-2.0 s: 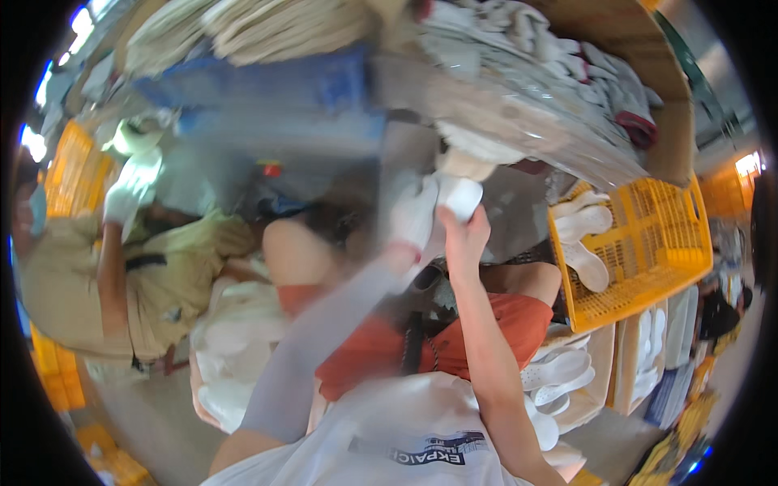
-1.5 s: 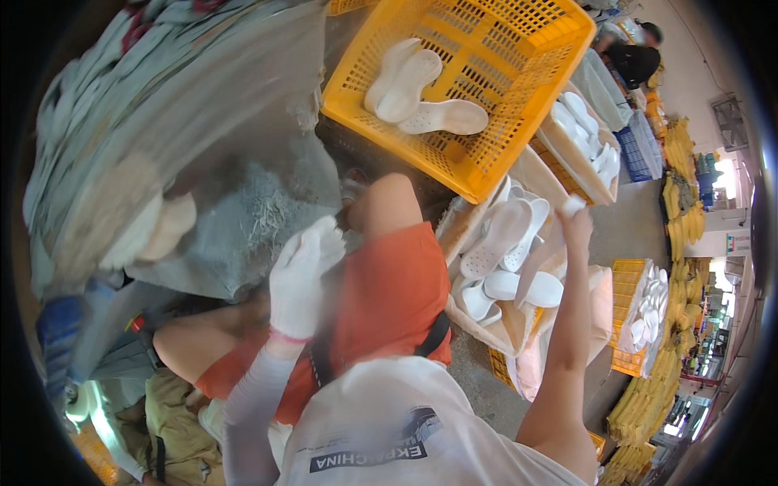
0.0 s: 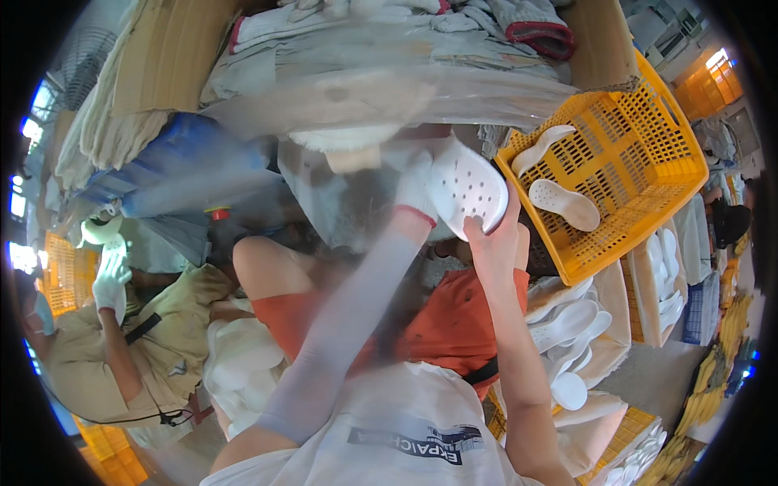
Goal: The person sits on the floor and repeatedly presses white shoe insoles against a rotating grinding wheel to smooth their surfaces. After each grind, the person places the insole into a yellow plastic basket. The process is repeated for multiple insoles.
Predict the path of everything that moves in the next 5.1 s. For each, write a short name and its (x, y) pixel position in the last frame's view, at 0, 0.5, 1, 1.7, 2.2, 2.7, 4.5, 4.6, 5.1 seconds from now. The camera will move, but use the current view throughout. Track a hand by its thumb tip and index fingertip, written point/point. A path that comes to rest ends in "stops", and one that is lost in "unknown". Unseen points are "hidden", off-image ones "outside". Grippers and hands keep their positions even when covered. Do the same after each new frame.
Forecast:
white perforated shoe insole: (462, 188) (436, 180) (436, 178) (413, 166) (416, 225) (433, 175) (407, 214) (417, 217) (417, 211)
left hand: (438, 163)/(445, 159) (429, 177)/(437, 164) (403, 156)/(419, 150) (387, 177)/(376, 169) (402, 190)/(404, 182) (409, 160)/(411, 152) (398, 217)/(405, 202) (411, 223)/(418, 204) (415, 210)/(421, 197)
right hand: (471, 225)/(506, 190) (451, 221)/(487, 181) (446, 209)/(481, 182) (428, 174)/(443, 160) (403, 165)/(438, 152) (427, 216)/(453, 180) (397, 275)/(425, 236) (402, 289)/(431, 252) (416, 249)/(437, 210)

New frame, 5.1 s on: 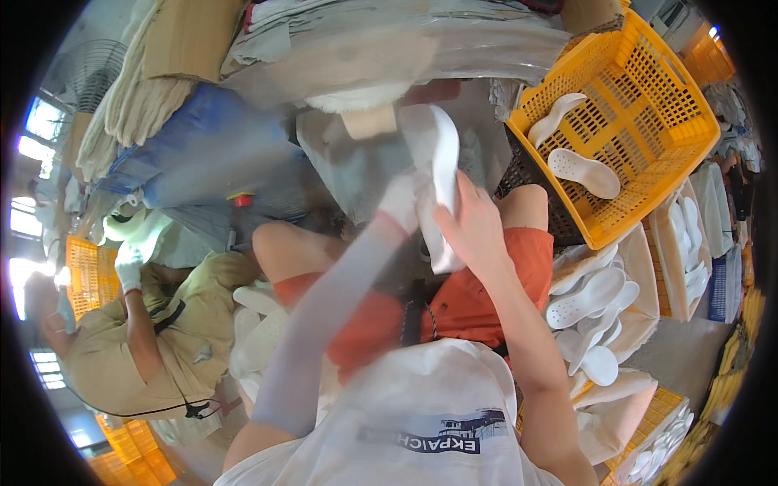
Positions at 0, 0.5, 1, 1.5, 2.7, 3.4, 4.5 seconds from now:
white perforated shoe insole: (438, 180) (453, 183) (453, 141) (435, 136) (422, 175) (404, 157) (429, 207)
left hand: (434, 174)/(439, 162) (434, 167)/(439, 157) (431, 138)/(440, 128) (416, 134)/(422, 124) (392, 150)/(418, 150) (371, 134)/(396, 132) (394, 121)/(404, 124)
right hand: (438, 208)/(456, 170) (474, 217)/(490, 180) (464, 161)/(493, 126) (451, 140)/(473, 118) (394, 213)/(407, 188) (393, 196)/(397, 164) (384, 186)/(391, 153)

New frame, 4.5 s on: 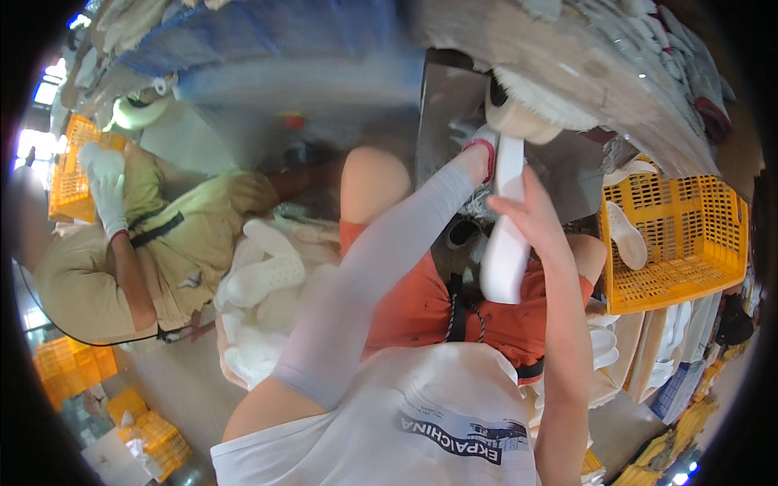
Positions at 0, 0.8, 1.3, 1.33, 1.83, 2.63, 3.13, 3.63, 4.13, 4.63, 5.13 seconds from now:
white perforated shoe insole: (508, 219) (547, 260) hidden hidden hidden hidden hidden hidden hidden hidden hidden
white perforated shoe insole: (626, 237) (626, 237) (621, 234) (618, 235) (638, 254) (526, 151) (536, 200) (545, 202) (565, 199) (551, 172) (535, 157)
left hand: (502, 112)/(507, 118) (546, 228)/(552, 213) (582, 251)/(573, 257) (573, 239)/(562, 245) (606, 228)/(599, 224) (497, 152)/(494, 138) (530, 155)/(530, 144) (532, 186)/(528, 169) (544, 156)/(543, 148) (529, 144)/(530, 135) (493, 136)/(483, 130)
right hand: (489, 187)/(503, 152) (612, 313)/(617, 286) (614, 229)/(617, 232) (610, 229)/(610, 233) (635, 280)/(633, 284) (551, 175)/(569, 160) (555, 194)/(576, 163) (573, 239)/(596, 203) (570, 253)/(608, 225) (572, 215)/(601, 185) (567, 185)/(576, 154)

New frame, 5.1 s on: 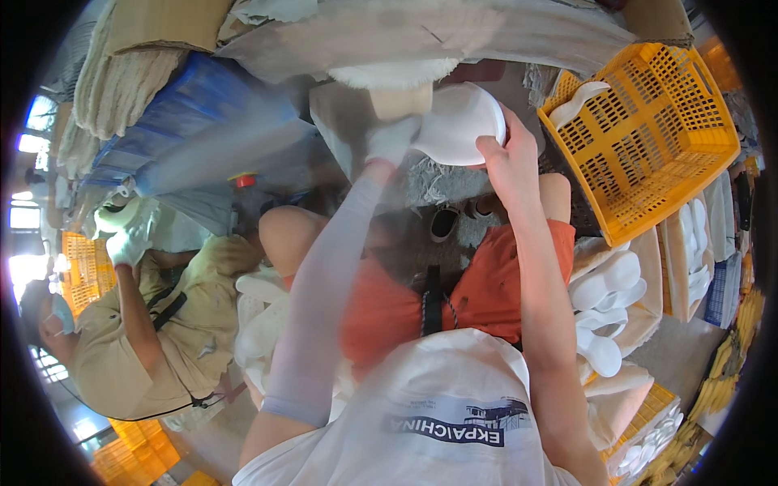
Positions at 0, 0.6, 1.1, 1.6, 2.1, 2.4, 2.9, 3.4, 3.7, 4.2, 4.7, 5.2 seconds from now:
white perforated shoe insole: (456, 125) (445, 187) (504, 170) (491, 141) (479, 159) (460, 219) (432, 163) (419, 141) (422, 130) (436, 152) (418, 130) (458, 202)
left hand: (417, 122)/(410, 122) (432, 143)/(439, 146) (511, 187)/(475, 154) (478, 137)/(476, 111) (499, 150)/(480, 124) (431, 175)/(455, 176) (394, 128)/(437, 127) (395, 116)/(428, 118) (400, 122)/(429, 121) (396, 110)/(416, 108) (399, 126)/(415, 125) (401, 136)/(411, 133)
right hand: (484, 137)/(484, 104) (446, 122)/(464, 95) (518, 205)/(509, 190) (496, 157)/(492, 143) (487, 177)/(474, 168) (493, 253)/(477, 250) (416, 214)/(436, 192) (409, 171)/(431, 148) (406, 154)/(430, 131) (432, 193)/(437, 163) (410, 148)/(423, 126) (474, 250)/(479, 205)

